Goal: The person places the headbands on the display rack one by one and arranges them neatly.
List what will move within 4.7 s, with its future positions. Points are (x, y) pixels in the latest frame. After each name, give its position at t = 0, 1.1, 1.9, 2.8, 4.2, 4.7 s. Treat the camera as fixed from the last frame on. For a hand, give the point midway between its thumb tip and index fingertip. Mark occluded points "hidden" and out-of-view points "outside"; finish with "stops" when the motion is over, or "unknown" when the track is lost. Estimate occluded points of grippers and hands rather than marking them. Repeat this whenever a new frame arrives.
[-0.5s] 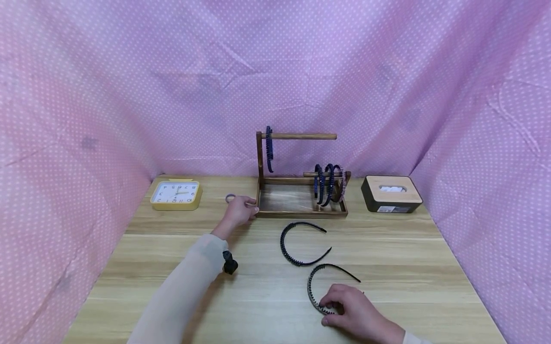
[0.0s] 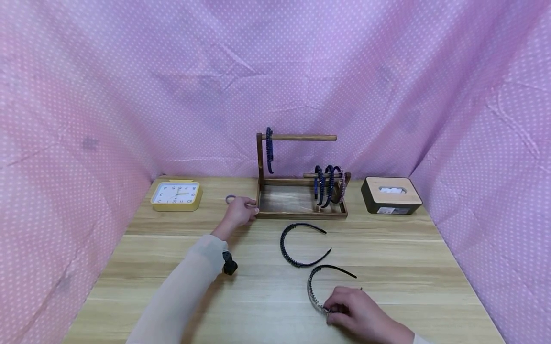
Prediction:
silver-studded toothed headband: (325, 289) (349, 224) (355, 147) (310, 137) (281, 148) (278, 148)
right hand: (325, 319) (365, 242) (361, 157) (310, 144) (279, 155) (278, 156)

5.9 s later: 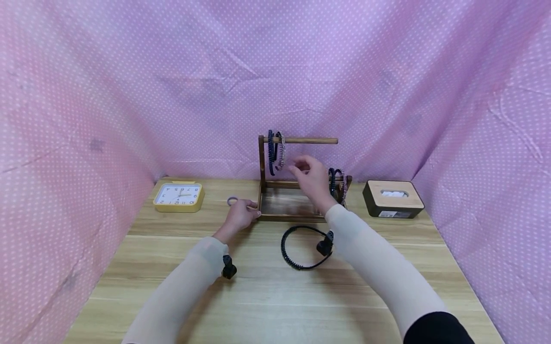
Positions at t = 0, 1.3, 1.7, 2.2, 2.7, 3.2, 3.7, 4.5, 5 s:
black toothed headband: (300, 247) (300, 247) (299, 246) (299, 246) (299, 249) (301, 251) (311, 239) (335, 208) (349, 164)
right hand: (289, 164) (296, 264) (293, 267) (291, 269) (293, 272) (298, 274) (312, 253) (344, 224) (357, 177)

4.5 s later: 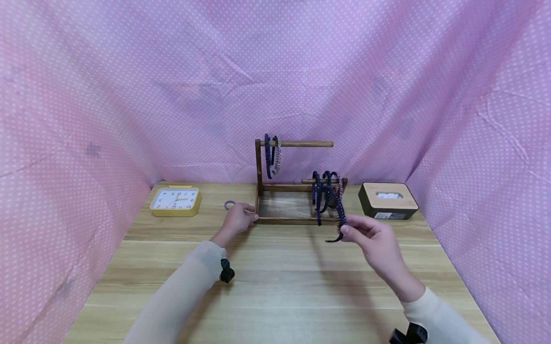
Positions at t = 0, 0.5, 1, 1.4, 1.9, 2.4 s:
black toothed headband: (331, 210) (345, 166) (338, 152) (314, 151) (294, 150) (291, 152)
right hand: (341, 225) (353, 179) (340, 160) (314, 161) (293, 158) (290, 160)

